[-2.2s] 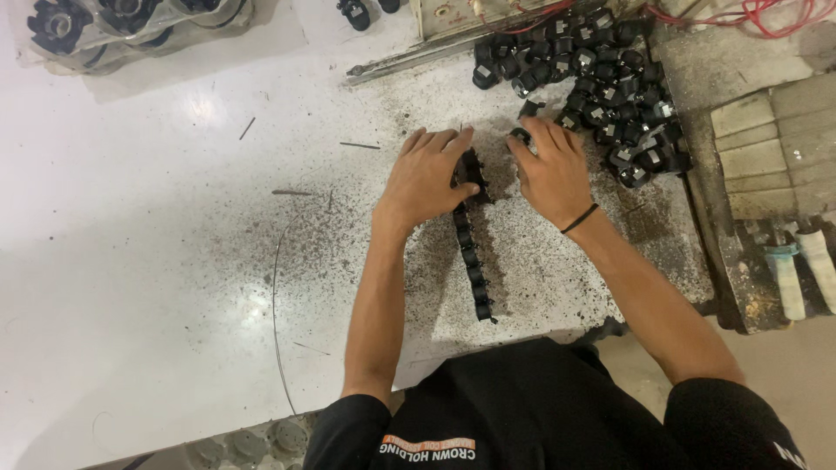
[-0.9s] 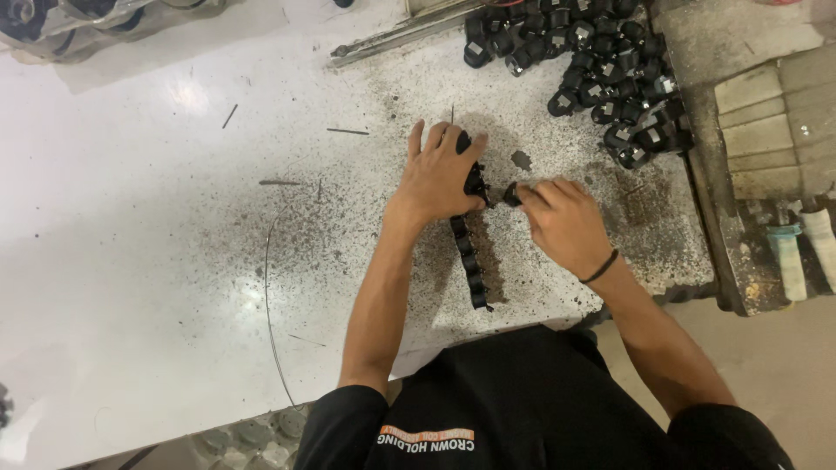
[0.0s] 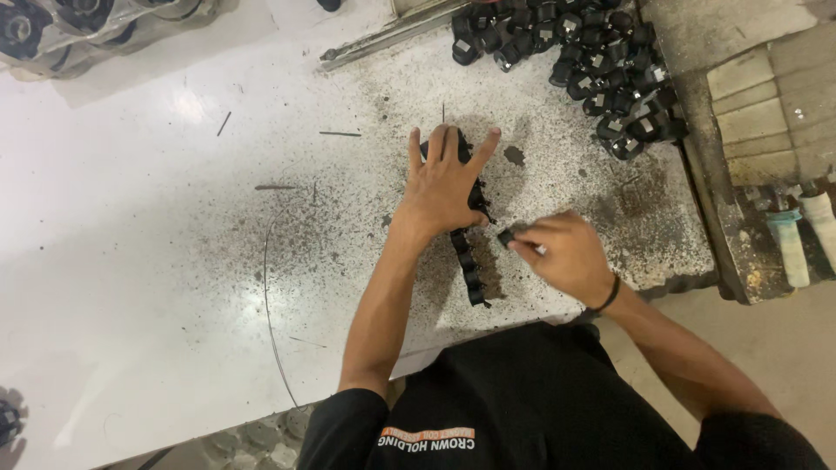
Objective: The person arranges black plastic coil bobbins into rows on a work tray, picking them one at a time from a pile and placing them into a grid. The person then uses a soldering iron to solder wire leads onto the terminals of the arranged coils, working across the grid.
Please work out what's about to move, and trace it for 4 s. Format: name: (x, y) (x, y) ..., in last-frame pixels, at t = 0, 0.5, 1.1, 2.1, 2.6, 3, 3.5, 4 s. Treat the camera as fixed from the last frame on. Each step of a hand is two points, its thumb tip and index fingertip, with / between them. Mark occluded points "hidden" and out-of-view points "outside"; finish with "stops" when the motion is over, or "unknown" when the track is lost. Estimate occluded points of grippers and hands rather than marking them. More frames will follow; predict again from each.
black coil bobbin: hidden hidden hidden hidden (521, 289) (501, 289) stops
black coil bobbin: hidden hidden hidden hidden hidden (643, 134) (583, 169) (481, 131)
left hand: (484, 231)/(495, 130) (480, 228)/(484, 135) (482, 243)/(484, 236) (487, 265)/(491, 256) (494, 283)/(498, 274) (490, 288)/(497, 274) (502, 298)/(505, 287) (451, 147)/(454, 124)
right hand: (511, 239)/(515, 235) (583, 117)/(584, 109) (502, 249)/(512, 242) (539, 227)/(551, 221) (530, 293)/(534, 286) (541, 239)/(550, 239) (579, 179)/(585, 162) (492, 106)/(489, 96)

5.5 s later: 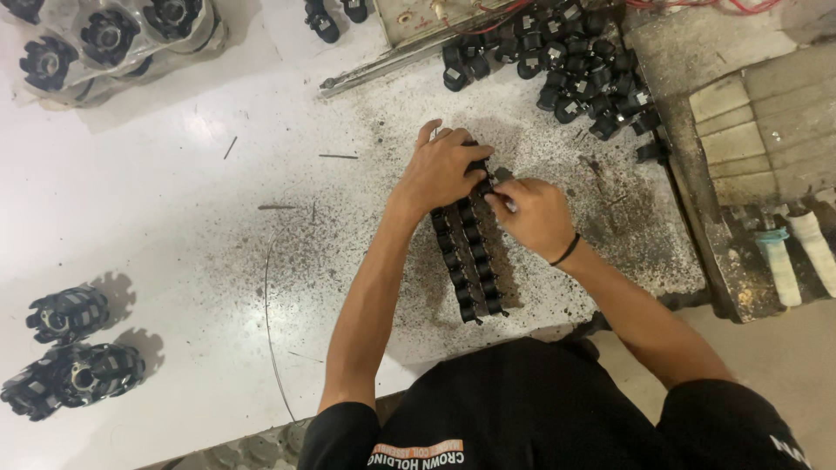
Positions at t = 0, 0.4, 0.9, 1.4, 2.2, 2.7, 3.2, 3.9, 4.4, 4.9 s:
black coil bobbin: hidden (530, 150) (490, 206) stops
black coil bobbin: hidden hidden hidden hidden (553, 135) (502, 242) hidden hidden (501, 243) (501, 243)
black coil bobbin: hidden hidden hidden hidden hidden hidden (548, 185) (509, 259) stops
black coil bobbin: hidden hidden hidden hidden hidden hidden (603, 128) (599, 136) (516, 281) (513, 277)
left hand: (480, 176)/(489, 154) (487, 201)/(493, 154) (485, 197)/(494, 153) (489, 216)/(492, 152) (499, 234)/(503, 143) (496, 235)/(502, 147) (502, 240)/(500, 216) (496, 257)/(501, 249) (503, 272)/(506, 265) (507, 288)/(509, 279)
right hand: (490, 198)/(501, 195) (531, 157)/(537, 145) (521, 151)/(523, 153) (505, 237)/(513, 232) (569, 145)/(560, 136) (509, 236)/(515, 237) (550, 184)/(550, 180) (590, 147)/(607, 129) (520, 300)/(526, 293) (588, 140)/(596, 129)

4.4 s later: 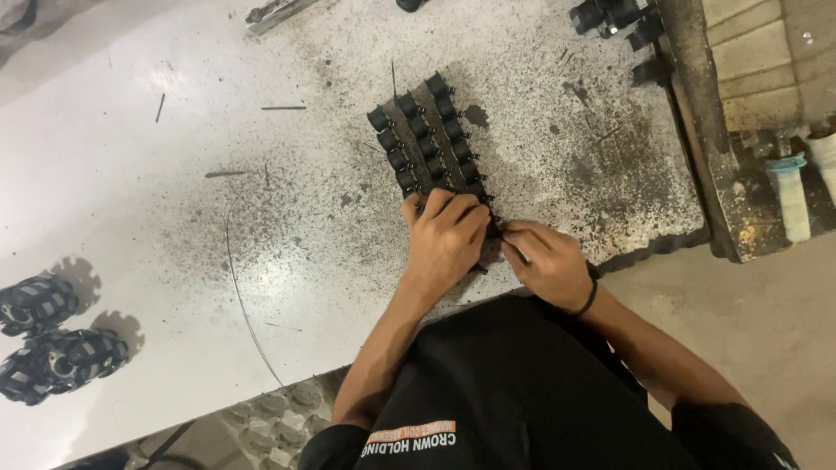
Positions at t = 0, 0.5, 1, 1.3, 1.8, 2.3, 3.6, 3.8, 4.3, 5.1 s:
black coil bobbin: hidden (571, 49) (501, 256) (505, 248) (497, 249) stops
black coil bobbin: hidden hidden hidden hidden (547, 89) (503, 78) hidden hidden hidden hidden
black coil bobbin: hidden hidden hidden hidden hidden hidden outside outside (485, 118) hidden
left hand: (481, 222)/(484, 215) (487, 240)/(488, 229) (487, 241)/(490, 235) (487, 246)/(493, 233) (437, 104)/(435, 84) (434, 90)/(442, 62) (466, 73)/(472, 54) (467, 73)/(476, 49) (476, 100)/(486, 61) (484, 127)/(494, 66)
right hand: (503, 250)/(509, 242) (577, 56)/(586, 41) (511, 263)/(518, 258) (512, 244)/(523, 239) (549, 98)/(549, 70) (526, 84)/(513, 63) (488, 89)/(498, 91) outside (496, 127)/(503, 123) (533, 128)/(528, 117)

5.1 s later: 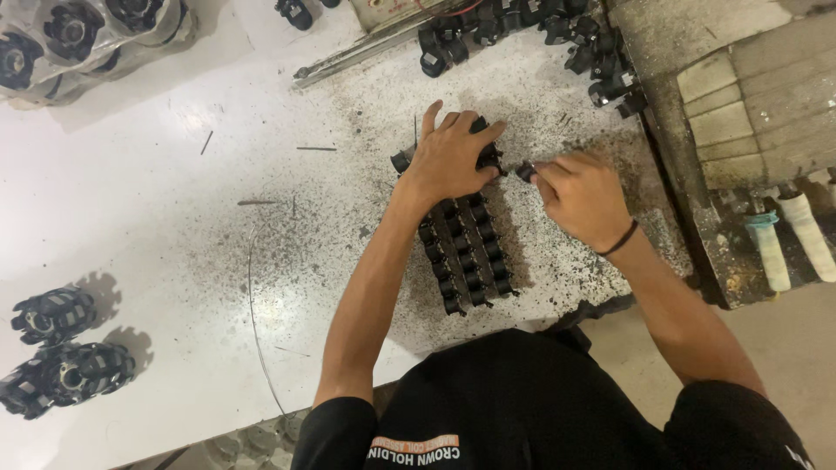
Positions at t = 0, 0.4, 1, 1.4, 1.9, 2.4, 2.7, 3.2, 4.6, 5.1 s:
black coil bobbin: (525, 171) (497, 187) stops
black coil bobbin: hidden hidden (571, 97) (536, 206) (502, 207) stops
black coil bobbin: hidden hidden hidden (603, 102) (600, 99) (545, 196) (513, 226) hidden (512, 225) (512, 225)
black coil bobbin: hidden hidden hidden hidden hidden hidden hidden (588, 184) hidden (518, 243)
black coil bobbin: hidden hidden hidden hidden hidden hidden hidden hidden (602, 71) (592, 118)
left hand: (492, 178)/(503, 127) (489, 177)/(502, 130) (498, 198)/(503, 124) (499, 194)/(501, 126) (502, 195)/(507, 126) (507, 222)/(516, 127) (508, 221)/(515, 131) (512, 219)/(504, 186) (513, 256)/(519, 248) (515, 271)/(519, 260)
right hand: (537, 181)/(532, 170) (540, 142)/(535, 141) (570, 123)/(558, 105) (545, 203)/(544, 196) (589, 121)/(594, 106) (559, 214)/(550, 200) (516, 237)/(525, 234) (575, 193)/(592, 174) (534, 273)/(540, 269) (600, 132)/(599, 131)

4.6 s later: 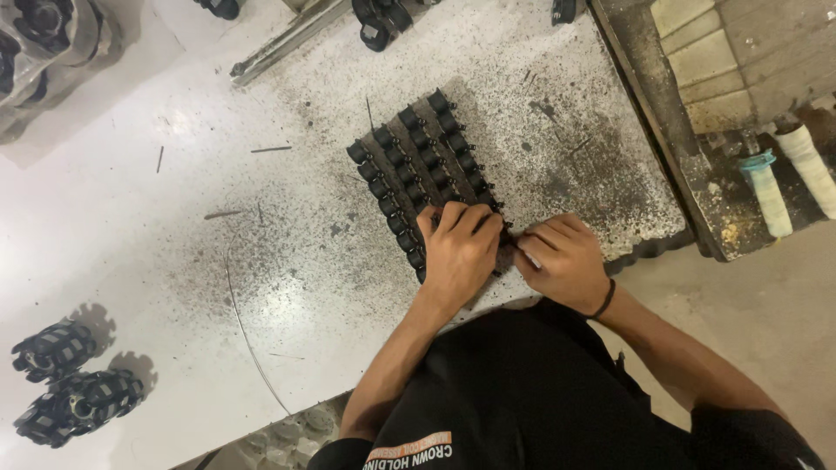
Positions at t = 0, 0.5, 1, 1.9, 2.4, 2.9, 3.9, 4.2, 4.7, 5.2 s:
black coil bobbin: (563, 10) (560, 66) (515, 259) (512, 250) (512, 250) (512, 250) (512, 250) (512, 250) hidden hidden
black coil bobbin: hidden hidden hidden (510, 94) (463, 76) hidden hidden hidden hidden hidden
black coil bobbin: hidden hidden hidden hidden outside outside (491, 120) (482, 107) hidden hidden
black coil bobbin: hidden hidden hidden hidden hidden hidden hidden hidden (495, 0) (534, 136)
left hand: (492, 230)/(498, 221) (496, 246)/(499, 235) (501, 249)/(504, 242) (441, 95)/(439, 73) (439, 102)/(443, 76) (470, 90)/(471, 68) (477, 110)/(483, 75) (486, 125)/(489, 79) (489, 132)/(489, 77) (483, 133)/(488, 77)
right hand: (517, 244)/(524, 240) (573, 81)/(572, 79) (518, 268)/(527, 263) (514, 111)/(513, 76) (488, 31)/(493, 23) (526, 97)/(517, 84) (500, 134)/(506, 128) outside (482, 13)/outside (536, 157)/(534, 135)

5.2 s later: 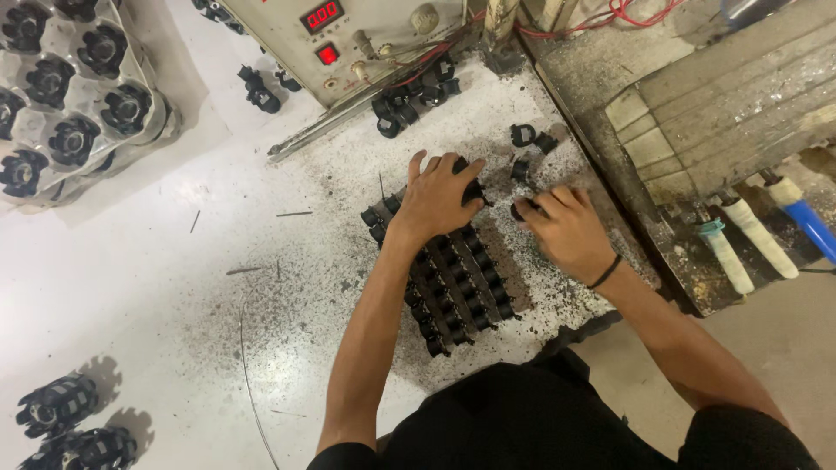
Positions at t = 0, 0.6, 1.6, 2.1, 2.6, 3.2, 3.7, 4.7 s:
black coil bobbin: (522, 209) hidden hidden hidden hidden hidden hidden (486, 216)
black coil bobbin: (521, 170) (514, 184) hidden hidden hidden hidden hidden (494, 232)
black coil bobbin: (522, 134) (522, 134) (520, 182) (504, 250) hidden hidden hidden (504, 248)
black coil bobbin: (546, 142) (546, 142) (546, 142) (546, 142) (541, 224) (515, 262) hidden hidden
black coil bobbin: hidden hidden hidden hidden hidden hidden (468, 107) (522, 280)
left hand: (478, 206)/(481, 161) (484, 216)/(482, 157) (496, 245)/(488, 161) (497, 247)/(488, 164) (505, 265)/(497, 167) (509, 262)/(499, 169) (508, 258)/(491, 169) (509, 280)/(517, 269)
right hand: (525, 226)/(522, 208) (517, 197)/(515, 175) (518, 198)/(526, 179) (509, 265)/(517, 257) (539, 232)/(546, 215) (520, 249)/(530, 248) (467, 116)/(475, 97) (484, 146)/(482, 143)

